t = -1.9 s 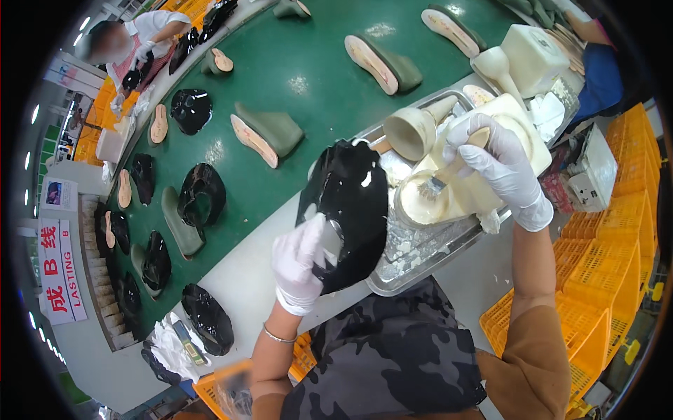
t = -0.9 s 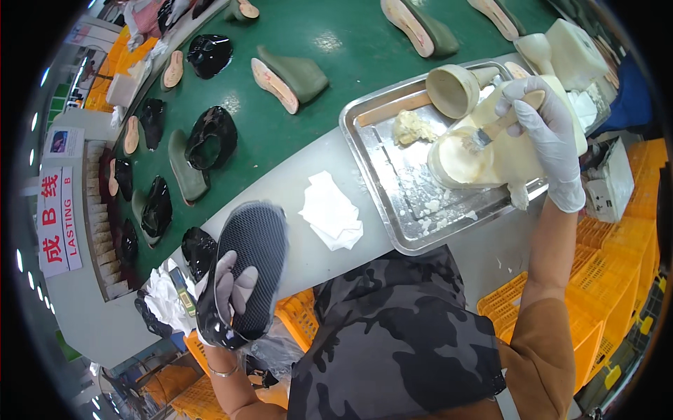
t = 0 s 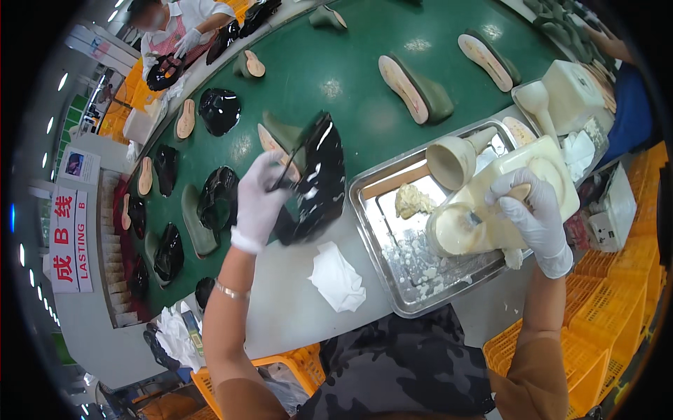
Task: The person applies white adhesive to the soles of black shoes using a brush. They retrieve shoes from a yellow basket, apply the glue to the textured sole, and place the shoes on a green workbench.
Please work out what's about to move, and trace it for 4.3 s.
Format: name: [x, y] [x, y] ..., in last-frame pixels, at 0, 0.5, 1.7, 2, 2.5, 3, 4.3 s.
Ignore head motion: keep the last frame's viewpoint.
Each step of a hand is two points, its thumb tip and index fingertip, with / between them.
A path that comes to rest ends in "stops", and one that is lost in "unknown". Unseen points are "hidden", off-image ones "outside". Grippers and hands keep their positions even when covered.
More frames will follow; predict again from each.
wooden-handled glue brush: [494, 206] [495, 205] [500, 186] [497, 209] [455, 257] [473, 288] [475, 280]
glossy black shoe upper: [313, 181] [327, 119] [288, 159] stops
glossy black shoe upper: [205, 291] [205, 291] [176, 365] [172, 372] [296, 373] [399, 343] [393, 349]
left hand: [287, 189]/[284, 154] [311, 117]/[309, 100] [209, 341]/[203, 331] [195, 356]/[178, 349] [304, 324]/[304, 295] [379, 326]/[391, 308] [348, 319]/[354, 291]
right hand: [500, 200]/[499, 192] [503, 200]/[501, 191] [521, 162]/[515, 159] [515, 188]/[510, 181] [457, 262]/[454, 252] [478, 298]/[468, 273] [492, 289]/[484, 266]

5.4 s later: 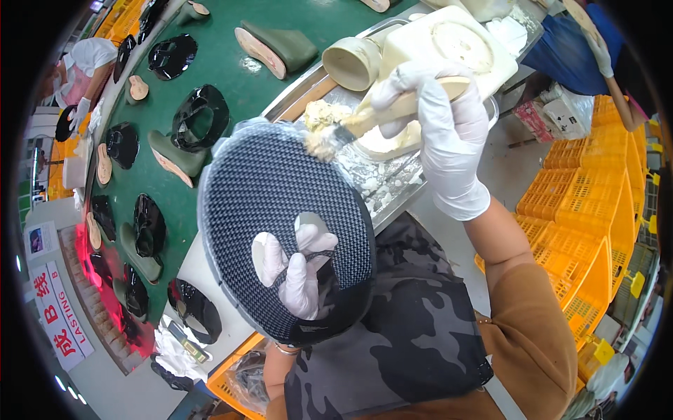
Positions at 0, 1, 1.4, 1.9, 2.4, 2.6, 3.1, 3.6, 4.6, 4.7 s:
wooden-handled glue brush: [387, 111] [374, 198] [373, 225] [383, 260] [384, 171] [406, 106] [401, 72] [399, 77] stops
glossy black shoe upper: [286, 231] [248, 236] [256, 272] [225, 307] [269, 225] [280, 189] [254, 236] [262, 280] [239, 204] [230, 197]
left hand: [292, 263]/[265, 227] [278, 247]/[254, 228] [274, 261]/[262, 258] [258, 286]/[239, 290] [262, 251]/[246, 227] [263, 234]/[249, 220] [232, 258]/[224, 232] [252, 294]/[249, 279] [212, 241]/[200, 220] [206, 214]/[193, 191]
right hand: [427, 91]/[408, 82] [372, 194]/[370, 173] [370, 223]/[369, 211] [395, 255]/[389, 228] [400, 176]/[394, 146] [420, 90]/[411, 73] [398, 46]/[394, 48] [401, 46]/[392, 41] [397, 67]/[395, 63] [397, 70]/[396, 65]

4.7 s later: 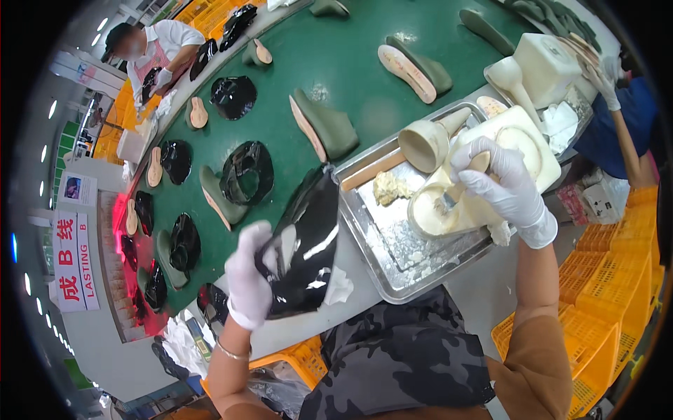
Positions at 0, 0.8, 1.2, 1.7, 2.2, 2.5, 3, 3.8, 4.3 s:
wooden-handled glue brush: [463, 183] [465, 185] [467, 184] [476, 166] [448, 220] [450, 229] [425, 270] [395, 270] [452, 280]
glossy black shoe upper: [301, 244] [347, 107] [320, 140] stops
glossy black shoe upper: [212, 303] [212, 303] [212, 303] [217, 319] [237, 320] [323, 312] [381, 324] [377, 327] [349, 308]
left hand: [272, 248]/[267, 226] [328, 97]/[330, 86] [214, 266]/[209, 251] [220, 325]/[211, 312] [230, 318]/[242, 318] [311, 303]/[331, 301] [371, 316]/[394, 304] [365, 324]/[383, 307] [339, 311]/[349, 288]
right hand: [463, 174]/[463, 167] [464, 180]/[463, 170] [478, 161]/[476, 153] [488, 137]/[481, 132] [448, 221]/[444, 214] [455, 229]/[450, 222] [414, 288]/[407, 266] [394, 276]/[393, 266] [468, 289]/[463, 270]

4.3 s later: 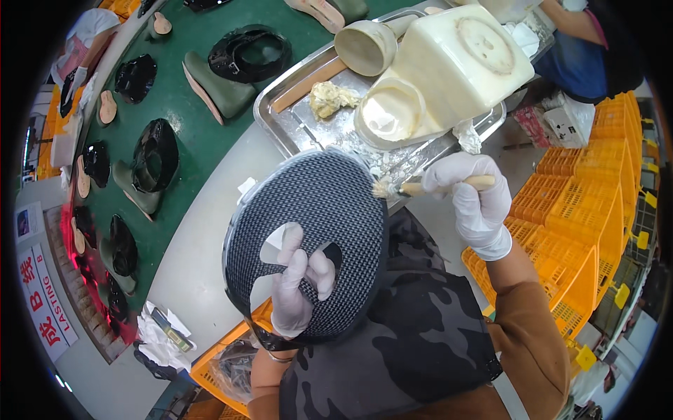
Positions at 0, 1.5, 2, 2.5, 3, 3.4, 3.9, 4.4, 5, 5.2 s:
wooden-handled glue brush: [433, 186] [381, 209] [375, 235] [381, 256] [408, 160] [448, 45] [450, 50] [443, 55] stops
glossy black shoe upper: [306, 247] [232, 234] [237, 271] [213, 311] [224, 246] [280, 188] [271, 184] [248, 274] [191, 248] [219, 193]
left hand: [296, 254]/[303, 223] [241, 259]/[223, 251] [244, 279]/[219, 283] [247, 313]/[227, 325] [235, 270]/[226, 232] [248, 222]/[238, 198] [232, 212]/[230, 179] [223, 282]/[228, 272] [178, 284]/[156, 260] [190, 245]/[174, 215]
right hand: [459, 193]/[443, 173] [389, 186]/[385, 166] [369, 230]/[367, 207] [387, 263]/[384, 231] [435, 159]/[429, 135] [464, 14]/[451, 9] [453, 29]/[446, 27] [453, 28]/[444, 21] [452, 30]/[444, 23] [448, 36]/[445, 28]

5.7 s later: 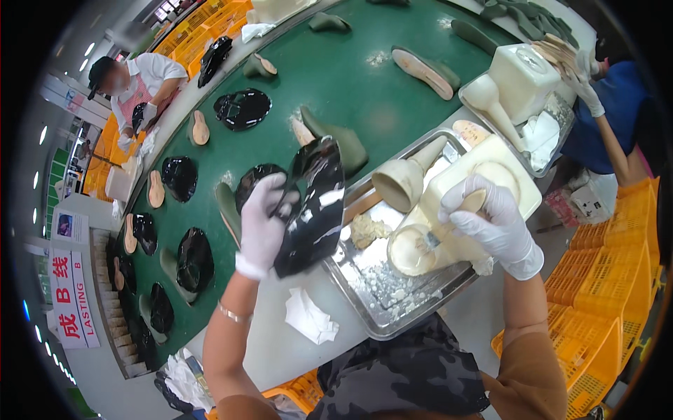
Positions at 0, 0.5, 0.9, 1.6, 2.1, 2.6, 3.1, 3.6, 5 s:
wooden-handled glue brush: [450, 223] [453, 224] [457, 222] [461, 201] [466, 198] [465, 198] [466, 193] [469, 193] [455, 208]
glossy black shoe upper: [311, 206] [349, 109] [340, 128] stops
white wiping cloth: [310, 316] [310, 316] [310, 316] [310, 333] [268, 334] [307, 355] [327, 354] [311, 351] [304, 291]
left hand: [285, 211]/[284, 179] [359, 110]/[351, 93] [286, 217]/[280, 198] [326, 326]/[314, 309] [285, 342]/[281, 325] [324, 362]/[324, 349] [337, 358]/[332, 346] [337, 353]/[328, 341] [317, 301]/[308, 290]
right hand: [451, 217]/[452, 206] [455, 222]/[455, 211] [464, 208]/[464, 197] [474, 171]/[464, 165] [481, 169]/[470, 164] [479, 167]/[470, 164] [479, 165]/[470, 160] [483, 160]/[474, 157] [470, 178]/[461, 172]

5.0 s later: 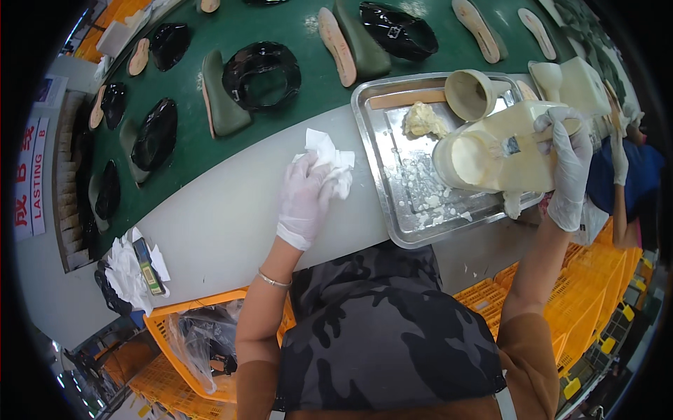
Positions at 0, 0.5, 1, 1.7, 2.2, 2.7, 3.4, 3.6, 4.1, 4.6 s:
white wiping cloth: [329, 163] [358, 187] [352, 173] [342, 142] [344, 171] stops
clear plastic bag: [205, 341] [205, 341] [205, 341] [205, 341] [205, 341] [235, 342] [220, 357] [229, 339] [223, 351] [235, 332]
left hand: [332, 183]/[327, 166] [358, 207]/[368, 195] [346, 202]/[353, 182] [352, 173]/[365, 148] [269, 246]/[257, 229] [252, 342]/[238, 345] [227, 346]/[227, 345] [220, 341]/[207, 345] [231, 330]/[216, 329] [205, 343]/[201, 342]
right hand: [556, 121]/[549, 113] [554, 119]/[548, 112] [552, 116]/[548, 112] [552, 116]/[548, 110] [558, 120]/[554, 108] [561, 95]/[552, 87] [567, 75]/[557, 69] [570, 77]/[559, 68] stops

